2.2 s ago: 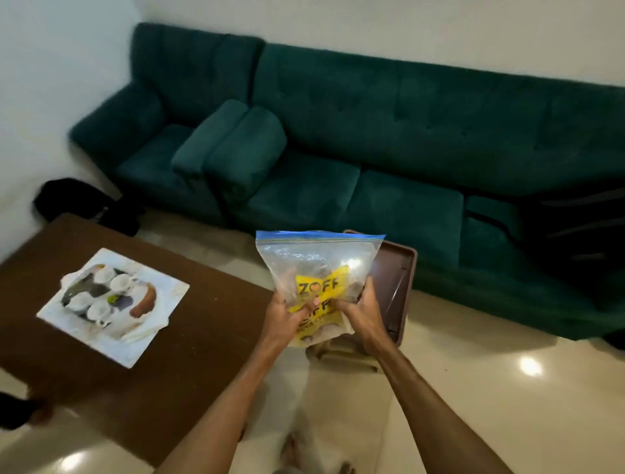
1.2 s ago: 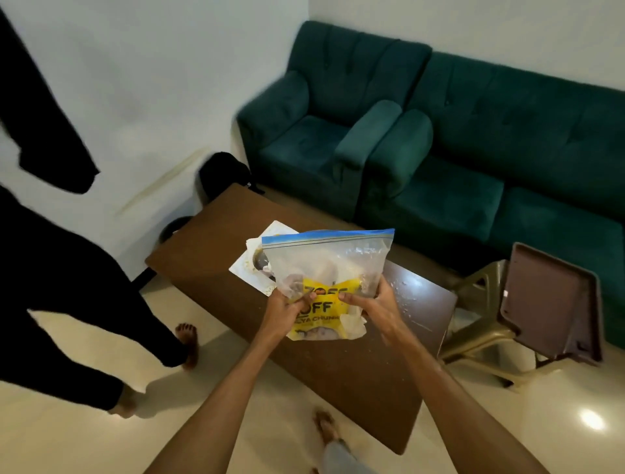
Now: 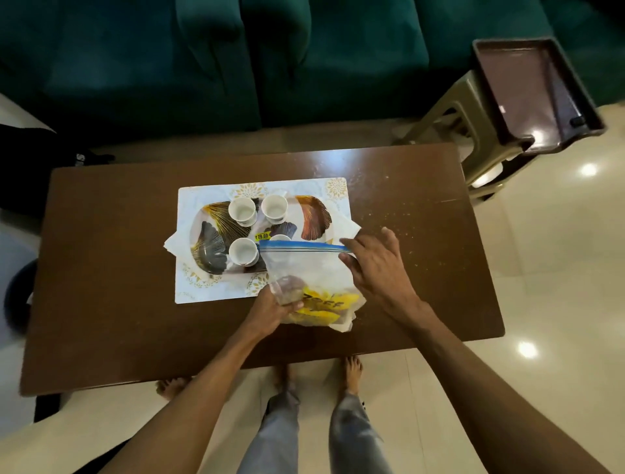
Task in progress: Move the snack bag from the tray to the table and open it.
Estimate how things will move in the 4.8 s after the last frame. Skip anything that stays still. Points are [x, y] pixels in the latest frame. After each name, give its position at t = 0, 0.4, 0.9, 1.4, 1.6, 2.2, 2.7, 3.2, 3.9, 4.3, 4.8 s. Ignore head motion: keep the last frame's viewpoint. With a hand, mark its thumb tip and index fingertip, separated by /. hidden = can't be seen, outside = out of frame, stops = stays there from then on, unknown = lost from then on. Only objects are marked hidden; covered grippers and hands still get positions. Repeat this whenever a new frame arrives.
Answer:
clear zip bag with blue seal: [312, 281] [322, 290] [306, 287] [304, 294] [304, 291] [306, 296] [300, 302] [305, 309] [299, 319] [300, 326] [298, 330]
left hand: [302, 309]/[301, 289] [315, 289]/[302, 279] [332, 284]/[326, 286] [316, 288]/[318, 291] [314, 294]/[317, 290] [322, 311]/[320, 301] [310, 319]/[310, 317] [299, 312]/[298, 311] [288, 315]/[277, 314] [269, 312]/[269, 298] [255, 310]/[252, 295]
right hand: [344, 254]/[344, 244] [350, 272]/[347, 267] [338, 295]/[337, 291] [330, 303]/[327, 302] [320, 296]/[325, 295] [324, 293]/[323, 292] [320, 300]/[316, 302] [324, 297]/[322, 301] [298, 292]/[300, 296] [294, 288]/[289, 271] [306, 324]/[308, 299]

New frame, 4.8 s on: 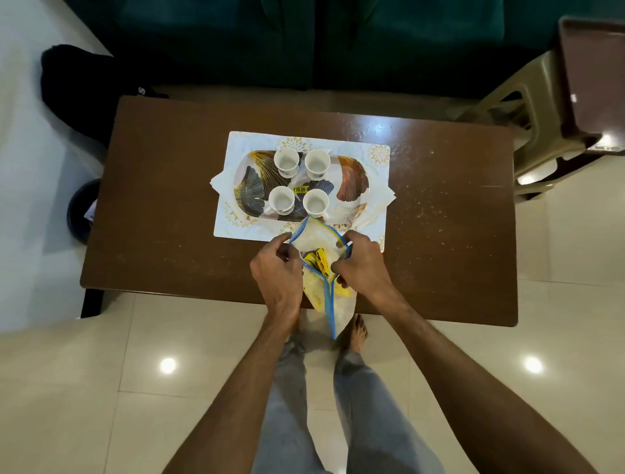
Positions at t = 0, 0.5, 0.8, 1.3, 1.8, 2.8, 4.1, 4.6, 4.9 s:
clear zip bag with blue seal: [324, 272] [324, 254] [323, 252] [320, 260] [319, 247] [335, 252] [326, 259] [328, 260] [335, 259]
yellow ZOFF soya chunks packet: [320, 262] [325, 255] [328, 254] [332, 258] [327, 264] [388, 201] [397, 255] stops
yellow ZOFF soya chunks packet: hidden hidden hidden [314, 260] [311, 260] hidden [306, 261] [318, 265] [341, 257]
left hand: [291, 245]/[290, 233] [318, 262]/[282, 231] [312, 259]/[274, 235] [303, 275]/[299, 273] [309, 278]/[312, 279] [323, 275]/[329, 288] [309, 285]/[307, 305] [311, 274]/[292, 254] [314, 257]/[299, 245]
right hand: [332, 268]/[338, 248] [336, 240]/[356, 226] [345, 260]/[357, 251] [366, 255]/[366, 243] [330, 253]/[329, 240] [402, 203]/[402, 187] [307, 281]/[313, 282] [329, 265]/[331, 255] [350, 260]/[356, 258]

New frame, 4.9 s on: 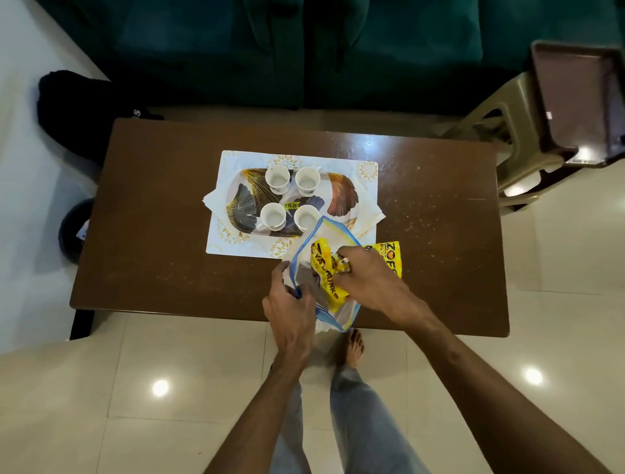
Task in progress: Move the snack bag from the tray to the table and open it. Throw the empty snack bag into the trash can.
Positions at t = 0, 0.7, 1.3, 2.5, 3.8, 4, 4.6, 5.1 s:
clear zip bag with blue seal: [324, 274] [340, 272] [340, 269] [172, 269] [6, 205] [59, 216] [82, 226] [89, 229]
yellow ZOFF soya chunks packet: [329, 272] [388, 255] [386, 252] hidden hidden hidden hidden hidden
left hand: [303, 272]/[288, 261] [328, 278]/[312, 260] [328, 275]/[310, 259] [163, 292]/[133, 224] outside [51, 228]/[46, 219] [82, 253]/[91, 238] [10, 233]/[11, 218]
right hand: [338, 275]/[344, 272] [403, 261]/[397, 258] [400, 255]/[401, 243] [137, 221]/[116, 221] [8, 209]/[36, 186] [52, 219]/[85, 206] [91, 236]/[102, 233] [32, 215]/[29, 199]

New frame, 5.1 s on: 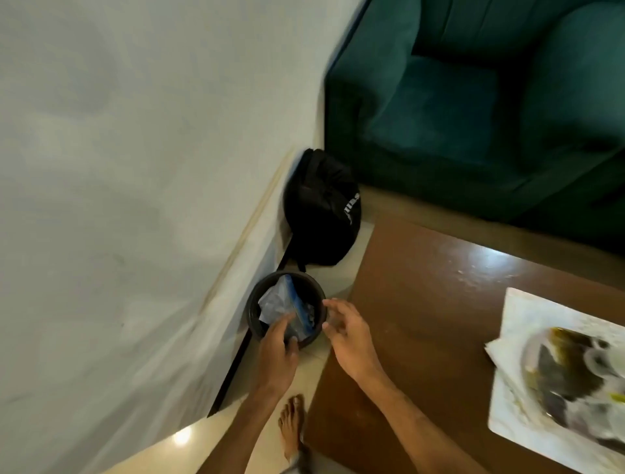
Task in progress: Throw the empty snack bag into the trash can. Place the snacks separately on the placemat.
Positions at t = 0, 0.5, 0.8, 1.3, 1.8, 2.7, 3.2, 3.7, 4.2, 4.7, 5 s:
left hand: [294, 338]/[293, 316] [522, 440]/[512, 376] outside outside outside outside outside outside outside outside outside
right hand: [325, 325]/[323, 303] [615, 458]/[610, 410] outside outside outside outside outside outside outside outside outside

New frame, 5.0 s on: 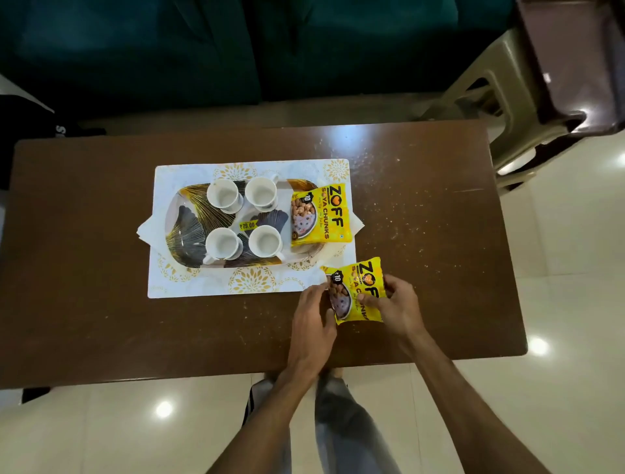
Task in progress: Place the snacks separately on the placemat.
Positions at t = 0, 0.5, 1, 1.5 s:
yellow ZOFF soya chunks packet: [355, 291] [255, 247] [166, 225] [175, 225]
left hand: [331, 308]/[326, 281] [248, 255]/[236, 230] [123, 224]/[121, 226] [147, 232]/[140, 229]
right hand: [358, 298]/[362, 284] [246, 232]/[256, 197] [185, 239]/[178, 207] [176, 235]/[176, 203]

